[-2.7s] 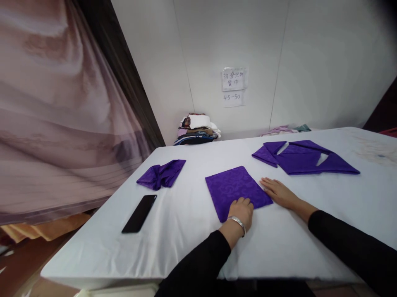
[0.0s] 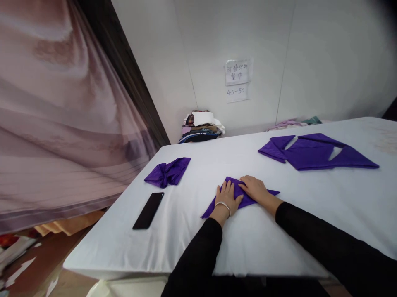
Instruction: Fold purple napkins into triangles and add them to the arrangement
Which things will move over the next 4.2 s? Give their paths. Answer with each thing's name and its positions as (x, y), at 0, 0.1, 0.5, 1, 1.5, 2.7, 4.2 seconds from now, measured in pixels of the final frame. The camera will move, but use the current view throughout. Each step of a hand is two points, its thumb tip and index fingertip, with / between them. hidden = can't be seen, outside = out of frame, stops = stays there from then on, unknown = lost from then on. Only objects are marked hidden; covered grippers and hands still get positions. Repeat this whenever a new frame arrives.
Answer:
left hand: (243, 195)/(236, 184) (243, 195)/(234, 184) (240, 195)/(235, 183) (242, 194)/(234, 183) (240, 197)/(236, 184) (203, 219)/(205, 220) (239, 197)/(227, 184)
right hand: (241, 184)/(240, 181) (241, 184)/(240, 180) (233, 193)/(230, 181) (267, 179)/(265, 172) (229, 198)/(223, 186) (232, 200)/(227, 187) (259, 186)/(255, 174)

